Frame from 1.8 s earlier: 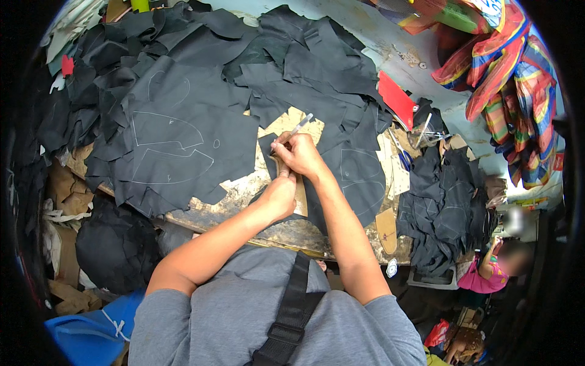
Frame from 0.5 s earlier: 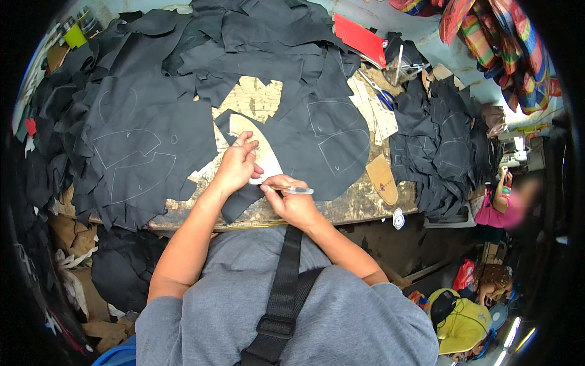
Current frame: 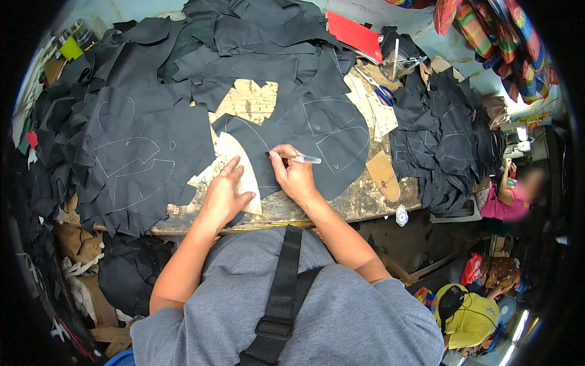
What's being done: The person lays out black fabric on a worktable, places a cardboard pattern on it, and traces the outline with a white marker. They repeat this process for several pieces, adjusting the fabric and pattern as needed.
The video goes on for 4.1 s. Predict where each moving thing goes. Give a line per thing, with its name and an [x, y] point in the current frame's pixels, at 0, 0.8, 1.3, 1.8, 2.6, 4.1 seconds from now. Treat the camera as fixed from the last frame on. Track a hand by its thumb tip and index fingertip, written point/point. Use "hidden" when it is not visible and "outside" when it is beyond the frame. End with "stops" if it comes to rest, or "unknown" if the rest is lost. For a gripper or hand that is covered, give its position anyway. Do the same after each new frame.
white marker pen: [298, 158] [261, 216] [376, 189] [358, 188] [365, 186] [303, 154]
curved cream cardboard pattern: [239, 170] [239, 162] [363, 152] [350, 155] [354, 153] [262, 170]
large rounded black fabric piece with outlines: [309, 145] [309, 145] [287, 144] [159, 148] [157, 158] [157, 158]
small notched black fabric piece: hidden hidden hidden [301, 106] [274, 172] [270, 158]
left hand: [251, 194]/[241, 166] [222, 166]/[216, 154] [236, 160]/[240, 137] [170, 104]/[160, 100] [227, 171]/[234, 145] [300, 220]/[281, 184]
right hand: [273, 154]/[275, 154] [255, 195]/[253, 174] [375, 170]/[378, 162] [363, 171]/[364, 162] [368, 169]/[369, 160] [278, 160]/[273, 156]

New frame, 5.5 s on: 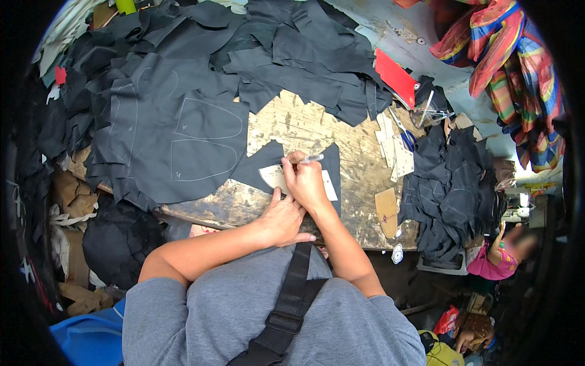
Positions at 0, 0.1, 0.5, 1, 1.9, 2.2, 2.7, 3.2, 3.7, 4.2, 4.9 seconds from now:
white marker pen: [307, 160] [311, 162] [352, 164] [359, 194] [342, 204] [346, 211] [343, 208] [342, 212] [342, 206] [416, 218] [403, 177]
curved cream cardboard pattern: [288, 180] [286, 180] [301, 183] [307, 184] [291, 194] [293, 195] [287, 207] [271, 199] [257, 174] [380, 217] [390, 220]
small notched black fabric piece: [285, 169] [285, 169] [285, 169] [285, 169] [285, 169] [285, 169] [285, 169] [285, 169] [285, 169] [296, 178] [311, 164]
left hand: [314, 240]/[301, 202] [314, 239]/[302, 201] [312, 235]/[307, 194] [318, 204]/[313, 183] [268, 223]/[276, 209] [259, 210]/[264, 189] [256, 216]/[253, 195] [245, 220]/[234, 205] [235, 207]/[227, 194] [297, 215]/[298, 190] [300, 168]/[292, 132]
right hand: [285, 160]/[287, 162] [289, 163]/[291, 164] [330, 163]/[330, 167] [340, 198]/[341, 200] [320, 196]/[321, 195] [324, 196]/[325, 195] [322, 198]/[322, 198] [321, 200]/[322, 199] [323, 200]/[323, 197] [390, 205]/[397, 198] [394, 169]/[406, 161]

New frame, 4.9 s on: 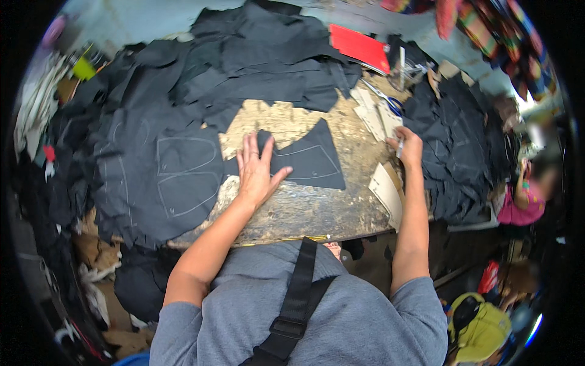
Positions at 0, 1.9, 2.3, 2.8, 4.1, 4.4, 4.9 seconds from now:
white marker pen: [400, 146] [370, 155] [370, 151] [369, 152] [365, 150] [335, 180] [382, 170]
large rounded black fabric piece with outlines: [170, 174] [173, 169] [172, 165] [175, 164] [291, 149] stops
small notched black fabric piece: [297, 163] [150, 207] [150, 207] [150, 207] [150, 207] [150, 207] [341, 154]
left hand: [286, 171]/[267, 138] [127, 203]/[120, 206] [122, 194]/[115, 193] [110, 184]/[103, 187] [212, 175]/[186, 148] [223, 187]/[199, 166] [217, 216]/[211, 182]
right hand: [388, 141]/[398, 129] [376, 147]/[378, 141] [374, 144]/[377, 137] [372, 145]/[376, 137] [368, 143]/[374, 136] [329, 159]/[341, 153] [376, 149]/[378, 145]

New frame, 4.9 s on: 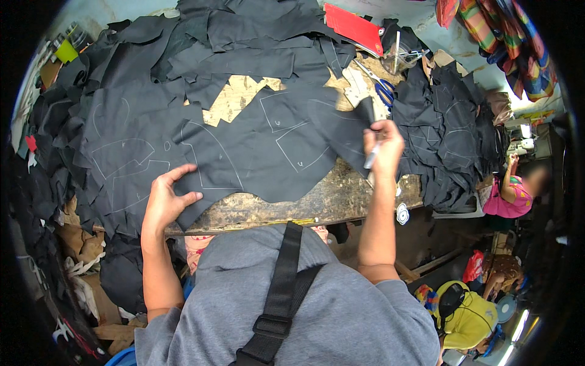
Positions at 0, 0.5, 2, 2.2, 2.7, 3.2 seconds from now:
white marker pen: [374, 153] [364, 156] [312, 167] [313, 167] [309, 167] [419, 144]
small notched black fabric piece: [343, 128] [307, 132] [278, 166] [277, 165] [275, 166] [411, 107]
left hand: [199, 199]/[193, 162] [205, 185]/[184, 154] [198, 172]/[185, 150] [199, 173]/[185, 151] [200, 172]/[191, 152] [197, 173]/[188, 159]
right hand: [368, 130]/[371, 127] [328, 144]/[333, 130] [305, 159]/[304, 153] [305, 161]/[304, 155] [303, 155]/[302, 151] [402, 116]/[405, 111]

